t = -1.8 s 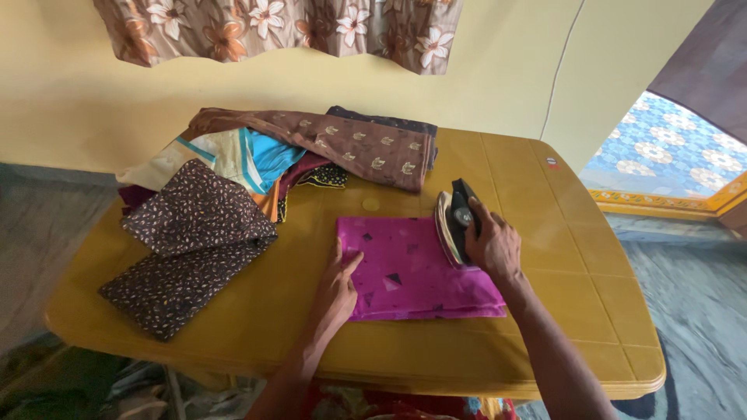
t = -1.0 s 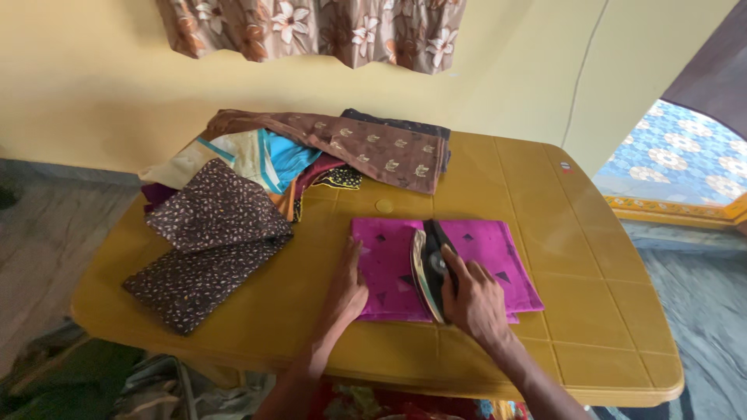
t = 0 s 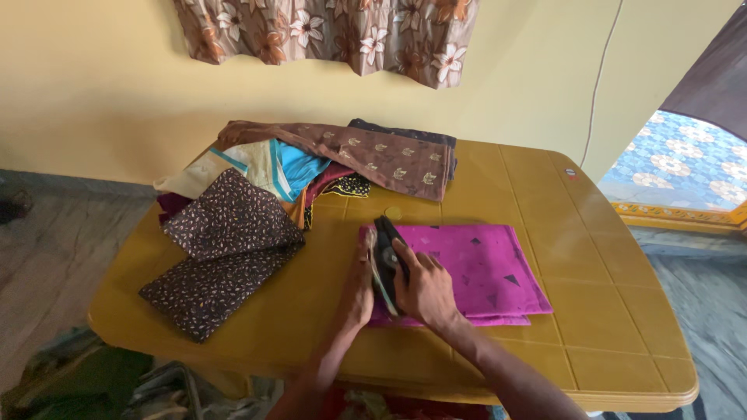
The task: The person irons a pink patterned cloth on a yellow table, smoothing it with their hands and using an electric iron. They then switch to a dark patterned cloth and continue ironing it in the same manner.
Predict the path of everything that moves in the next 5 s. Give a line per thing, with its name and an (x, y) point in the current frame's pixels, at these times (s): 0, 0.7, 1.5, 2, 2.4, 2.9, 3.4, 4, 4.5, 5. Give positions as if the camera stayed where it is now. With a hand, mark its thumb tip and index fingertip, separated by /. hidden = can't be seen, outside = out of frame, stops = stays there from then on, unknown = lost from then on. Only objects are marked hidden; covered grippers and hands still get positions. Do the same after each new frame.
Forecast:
black electric iron: (386, 262) (480, 293) (507, 256) (516, 262) (502, 252) (425, 277) (395, 247) (379, 262) (384, 256) (456, 262)
left hand: (366, 255)/(369, 233) (383, 273)/(383, 252) (374, 277)/(377, 254) (371, 278)/(376, 255) (368, 276)/(374, 252) (371, 266)/(366, 243) (368, 263)/(357, 237) (354, 256)/(359, 236) (376, 260)/(361, 233) (380, 276)/(367, 244)
right hand: (402, 270)/(399, 239) (496, 304)/(492, 274) (524, 259)/(525, 233) (532, 266)/(533, 239) (516, 253)/(518, 227) (441, 284)/(438, 254) (412, 251)/(410, 224) (394, 267)/(392, 237) (402, 262)/(396, 232) (471, 267)/(468, 240)

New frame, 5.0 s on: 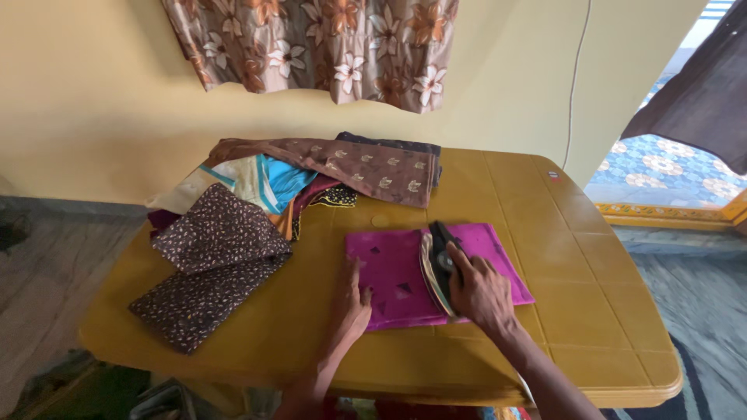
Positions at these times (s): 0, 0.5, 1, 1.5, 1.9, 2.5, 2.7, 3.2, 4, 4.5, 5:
black electric iron: (440, 267) (466, 247) (495, 262) (491, 241) (514, 281) (509, 241) (559, 267) (570, 274) (574, 277) (505, 271) (488, 230)
pink patterned cloth: (420, 275) (420, 275) (420, 275) (420, 275) (420, 275) (435, 272) (435, 277) (439, 291) (441, 273) (433, 264) (433, 264)
left hand: (369, 286)/(354, 254) (362, 287)/(356, 256) (361, 287)/(359, 257) (361, 288)/(360, 260) (374, 271)/(365, 253) (397, 251)/(389, 230) (398, 255)/(389, 230) (407, 260)/(417, 242) (429, 333)/(443, 307) (410, 315)/(411, 287) (410, 316)/(411, 288)
right hand: (455, 272)/(451, 245) (481, 250)/(479, 224) (511, 264)/(512, 239) (507, 243)/(508, 220) (533, 286)/(533, 258) (523, 240)/(525, 219) (571, 271)/(576, 249) (581, 276)/(589, 255) (584, 277)/(592, 256) (526, 271)/(526, 248) (501, 229)/(504, 210)

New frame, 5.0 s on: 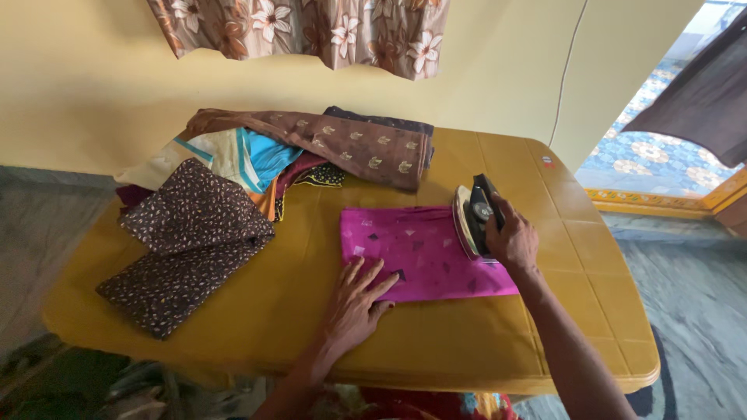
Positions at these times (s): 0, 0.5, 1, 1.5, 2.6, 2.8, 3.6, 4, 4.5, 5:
black electric iron: (477, 217) (450, 257) (416, 226) (421, 262) (372, 239) (367, 226) (424, 228) (434, 242) (463, 240) (476, 246)
left hand: (393, 304)/(395, 275) (403, 266)/(397, 253) (383, 248)/(376, 225) (377, 251)/(371, 226) (371, 234)/(365, 212) (367, 238)/(361, 216) (389, 246)/(377, 225) stops
right hand: (491, 216)/(495, 196) (463, 264)/(462, 234) (429, 228)/(428, 202) (435, 265)/(433, 236) (382, 242)/(382, 214) (373, 228)/(373, 201) (436, 231)/(436, 206) (451, 247)/(449, 219) (479, 243)/(480, 217) (494, 249)/(496, 223)

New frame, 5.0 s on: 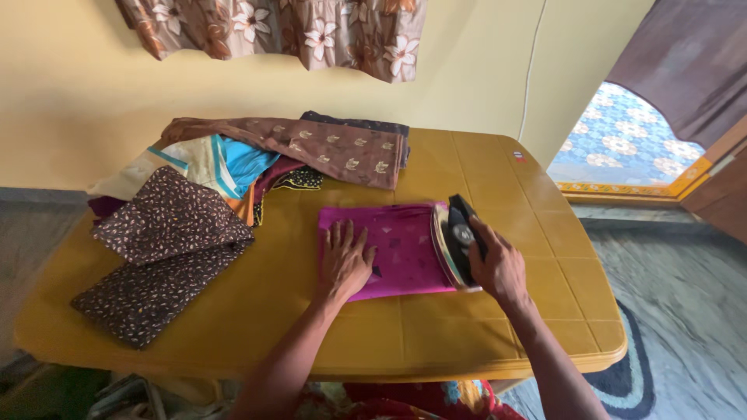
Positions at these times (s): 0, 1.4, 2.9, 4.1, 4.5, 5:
black electric iron: (456, 241) (421, 249) (349, 233) (438, 265) (450, 224) (457, 238)
left hand: (374, 246)/(362, 226) (362, 247)/(361, 229) (328, 212)/(337, 205) (366, 245)/(357, 225) (367, 243)/(359, 226) (359, 242)/(352, 220)
right hand: (473, 243)/(474, 219) (436, 254)/(434, 227) (360, 236)/(358, 206) (455, 272)/(453, 244) (466, 223)/(466, 200) (471, 238)/(475, 217)

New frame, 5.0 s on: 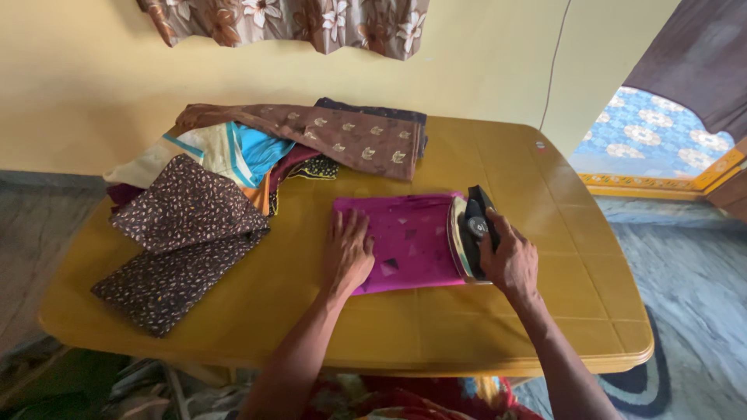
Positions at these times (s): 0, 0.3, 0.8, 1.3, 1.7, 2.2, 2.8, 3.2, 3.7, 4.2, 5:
black electric iron: (472, 233) (400, 250) (431, 250) (489, 229) (482, 206) (451, 242) (411, 235) (369, 244) (363, 217) (424, 246) (470, 264)
left hand: (370, 236)/(363, 214) (354, 218)/(355, 208) (356, 218)/(353, 210) (377, 233)/(360, 212) (377, 235)/(362, 213) (387, 239)/(373, 216) (376, 229)/(365, 212) (354, 218)/(350, 203) (347, 217)/(344, 196) (388, 242)/(374, 218) (386, 243)/(376, 220)
right hand: (485, 233)/(490, 211) (415, 253)/(414, 226) (448, 255)/(446, 225) (506, 230)/(508, 207) (497, 203)/(500, 182) (466, 249)/(466, 219) (424, 238)/(425, 212) (381, 247)/(377, 216) (370, 218)/(369, 190) (439, 252)/(438, 223) (489, 273)/(490, 244)

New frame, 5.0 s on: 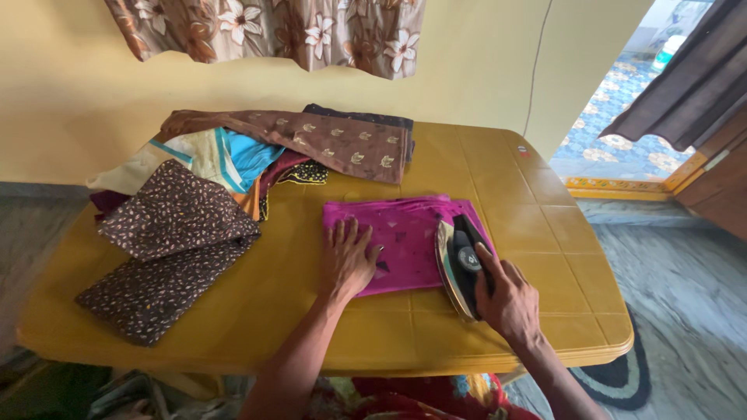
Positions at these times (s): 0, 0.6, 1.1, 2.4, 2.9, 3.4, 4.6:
black electric iron: (461, 265) (465, 206) (490, 265) (403, 224) (395, 243) (350, 244) (445, 203)
left hand: (377, 246)/(367, 224) (378, 244)/(368, 223) (378, 244)/(367, 224) (360, 240)/(351, 222) (354, 227)/(346, 210) (330, 212)/(340, 206) (363, 242)/(343, 218)
right hand: (480, 273)/(479, 244) (480, 203)/(482, 182) (507, 270)/(509, 243) (417, 225)/(414, 198) (412, 244)/(409, 219) (362, 248)/(359, 219) (461, 200)/(461, 179)

